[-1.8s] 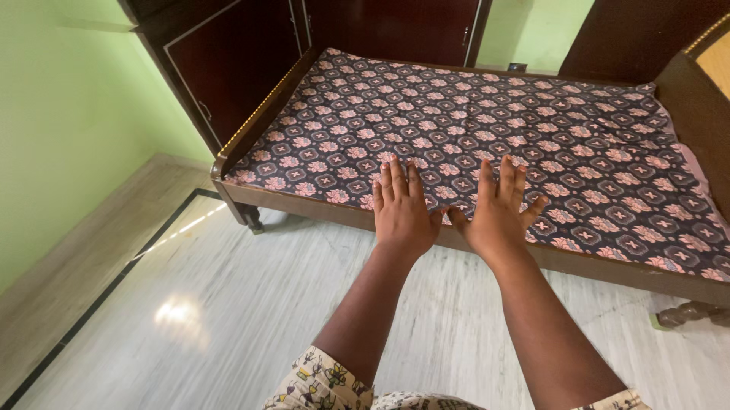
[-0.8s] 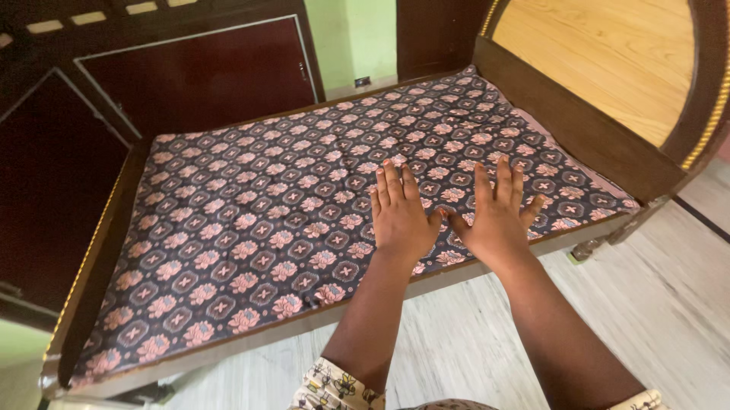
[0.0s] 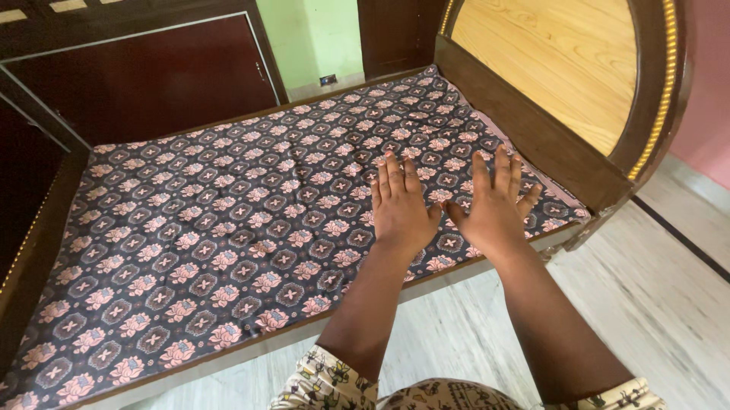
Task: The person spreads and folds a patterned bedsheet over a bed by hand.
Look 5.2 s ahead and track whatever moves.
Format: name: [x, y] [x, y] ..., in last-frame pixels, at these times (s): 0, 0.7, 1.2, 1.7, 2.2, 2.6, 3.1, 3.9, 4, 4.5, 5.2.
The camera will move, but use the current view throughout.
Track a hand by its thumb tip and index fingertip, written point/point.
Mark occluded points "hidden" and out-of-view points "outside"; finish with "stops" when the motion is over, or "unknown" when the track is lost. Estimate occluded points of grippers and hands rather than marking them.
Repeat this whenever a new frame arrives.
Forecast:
dark grey bedsheet with pink flowers: [294, 205] [294, 205] [294, 205] [294, 205] [294, 205] [350, 170] [345, 173] [384, 120] [383, 119] [372, 131] [359, 138]
left hand: [437, 206]/[401, 159] [482, 193]/[446, 156] [476, 155]/[445, 124] [493, 144]/[472, 118] [514, 173]/[499, 152] [522, 187]/[508, 170] [518, 186]/[501, 173] [507, 141]/[498, 138] [502, 137]/[495, 136] [486, 144]/[483, 144] [451, 165]/[450, 154]
right hand: [446, 208]/[478, 155] [491, 196]/[513, 147] [483, 157]/[500, 118] [496, 148]/[511, 118] [514, 190]/[518, 174] [537, 226]/[533, 219] [540, 218]/[536, 219] [510, 135]/[503, 115] [511, 131]/[503, 110] [525, 109]/[519, 104] [526, 104]/[521, 100]

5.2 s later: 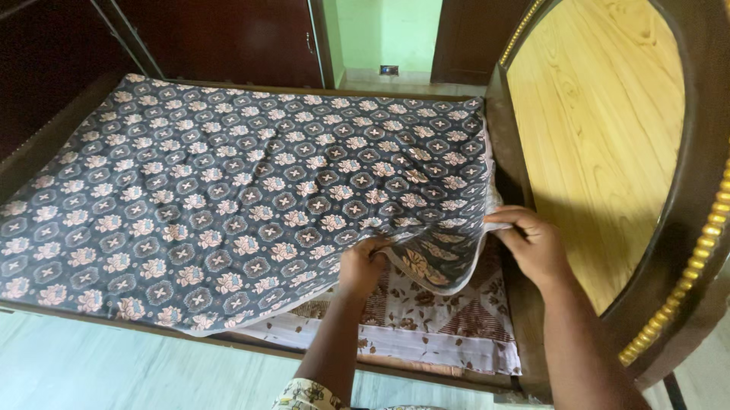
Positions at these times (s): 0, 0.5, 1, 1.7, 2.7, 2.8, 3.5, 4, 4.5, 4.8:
dark grey bedsheet with pink flowers: [251, 188] [203, 179] [206, 190] [190, 165] [152, 218] [152, 220] [126, 193] [93, 189] [66, 189] [62, 185]
left hand: [378, 255]/[386, 241] [354, 217]/[364, 207] [348, 213]/[351, 196] [300, 198]/[305, 190] [266, 248]/[269, 231] [266, 257]/[274, 248] [187, 256]/[194, 250] [160, 224]/[168, 215] [124, 225]/[129, 218] [122, 225]/[109, 211]
right hand: [496, 228]/[489, 221] [368, 226]/[365, 204] [383, 197]/[378, 185] [364, 199]/[356, 188] [303, 250]/[293, 241] [301, 252]/[291, 245] [297, 215]/[290, 207] [205, 229]/[194, 221] [157, 237]/[150, 211] [154, 234]/[142, 216]

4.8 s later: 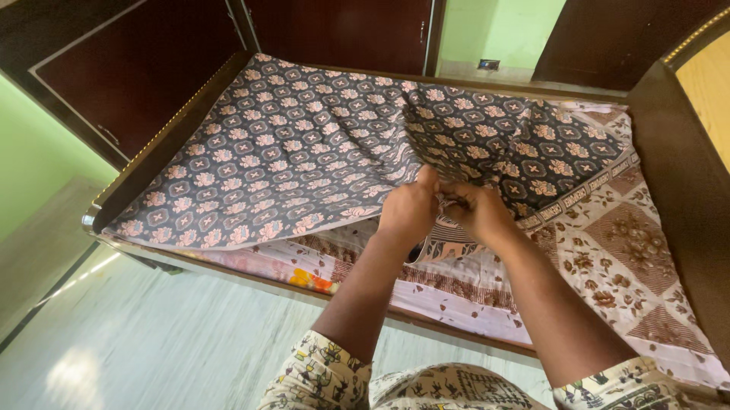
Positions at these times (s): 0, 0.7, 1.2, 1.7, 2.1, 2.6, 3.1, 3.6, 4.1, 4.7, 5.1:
dark grey bedsheet with pink flowers: [371, 154] [368, 150] [371, 147] [384, 138] [386, 131] [383, 133] [377, 133] [371, 128] [372, 124] [383, 125] [385, 128]
left hand: [434, 198]/[428, 183] [353, 213]/[356, 205] [340, 191]/[344, 184] [418, 147]/[427, 136] [419, 132]/[427, 123] [410, 141]/[407, 133] [346, 188]/[344, 184] [327, 138]/[332, 128] [374, 103]/[384, 94] [363, 144]/[361, 144] [327, 181]/[329, 175]
right hand: [448, 211]/[437, 191] [462, 185]/[460, 173] [473, 186]/[470, 175] [437, 174]/[432, 162] [439, 151]/[435, 139] [438, 145]/[433, 134] [450, 118]/[450, 104] [428, 129]/[425, 116] [398, 130]/[397, 107] [422, 125]/[418, 107] [427, 130]/[421, 110]

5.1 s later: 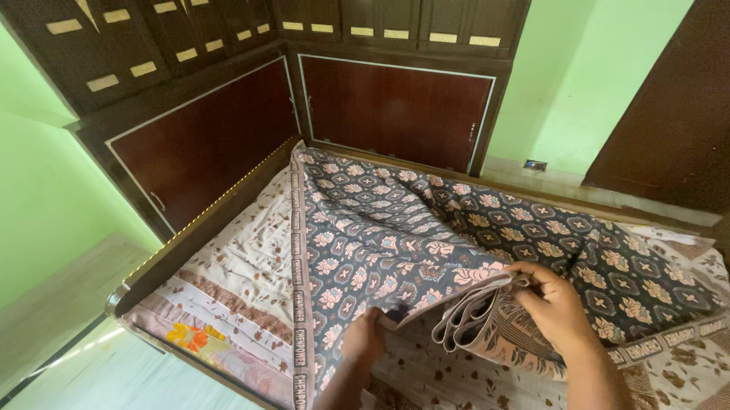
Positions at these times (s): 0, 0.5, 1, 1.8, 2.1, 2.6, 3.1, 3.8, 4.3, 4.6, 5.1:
dark grey bedsheet with pink flowers: [439, 245] [453, 250] [451, 265] [468, 267] [465, 269] [464, 260] [464, 260] [464, 260] [464, 260] [464, 260] [489, 256]
left hand: [378, 322]/[380, 313] [453, 292]/[467, 281] [490, 325]/[504, 312] [467, 311]/[467, 293] [479, 329]/[465, 296] [517, 316]/[512, 275] [539, 285]/[527, 243] [543, 270]/[534, 240] [563, 287]/[560, 260] [563, 292]/[562, 265] [556, 281]/[555, 275]
right hand: [514, 295]/[506, 270] [495, 304]/[487, 284] [500, 325]/[488, 303] [559, 342]/[550, 318] [540, 343]/[561, 312] [539, 328]/[560, 286] [544, 290]/[572, 253] [548, 273]/[573, 249] [567, 287]/[582, 267] [576, 289]/[581, 271] [560, 286]/[559, 277]

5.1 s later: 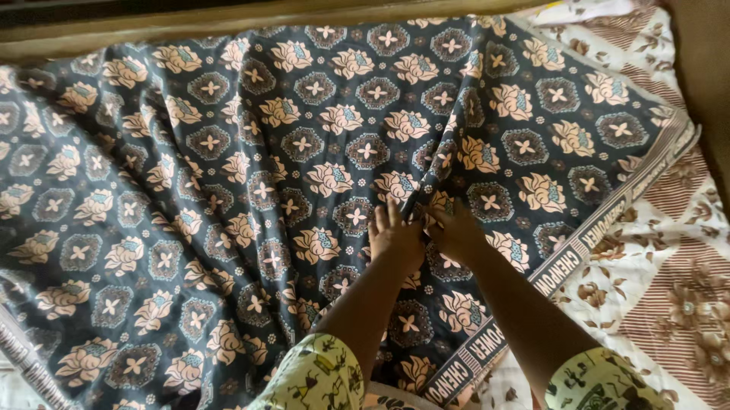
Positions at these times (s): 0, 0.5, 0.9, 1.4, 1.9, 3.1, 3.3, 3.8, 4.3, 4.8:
dark grey bedsheet with pink flowers: [319, 199] [316, 202] [315, 218] [225, 261] [190, 293] [140, 350] [173, 352] [223, 404] outside outside
left hand: [414, 243]/[415, 220] [422, 245]/[422, 226] [394, 276]/[390, 263] [314, 258]/[319, 257] [266, 332]/[256, 313] [216, 395]/[212, 357] outside/[211, 387] outside outside outside
right hand: [427, 229]/[427, 205] [433, 192]/[443, 195] [452, 221]/[453, 219] [374, 344]/[377, 341] [304, 321]/[328, 285] outside/[210, 360] outside/[236, 384] outside outside outside

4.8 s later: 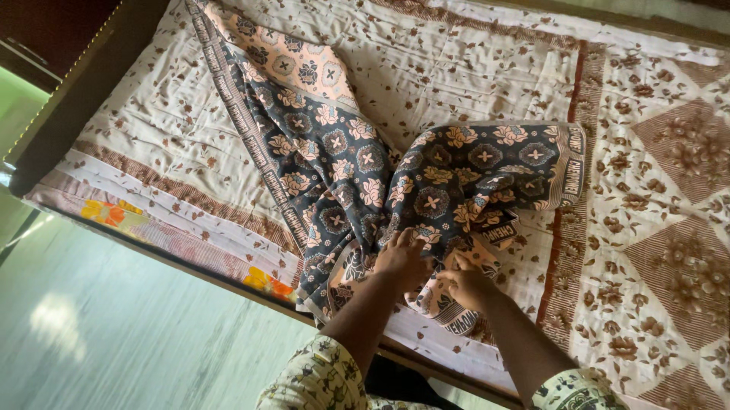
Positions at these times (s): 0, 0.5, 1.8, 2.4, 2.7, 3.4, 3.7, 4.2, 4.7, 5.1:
dark grey bedsheet with pink flowers: [382, 194] [386, 195] [383, 200] [369, 230] [357, 248] [353, 280] [308, 300] [322, 282] [326, 275] [323, 281]
left hand: [430, 261]/[424, 238] [437, 271]/[434, 235] [451, 263]/[447, 242] [478, 210]/[462, 173] [457, 175]/[452, 148] [404, 208]/[388, 194] [347, 194]/[320, 133] [377, 44]/outside [413, 125]/[418, 82] [379, 169]/[386, 157]
right hand: [455, 289]/[440, 277] [480, 276]/[485, 253] [459, 264]/[456, 263] [488, 175]/[475, 161] [484, 199]/[482, 159] [434, 226]/[436, 163] [400, 243]/[367, 183] [388, 162]/[387, 104] [435, 124]/[437, 75] [438, 153]/[435, 141]

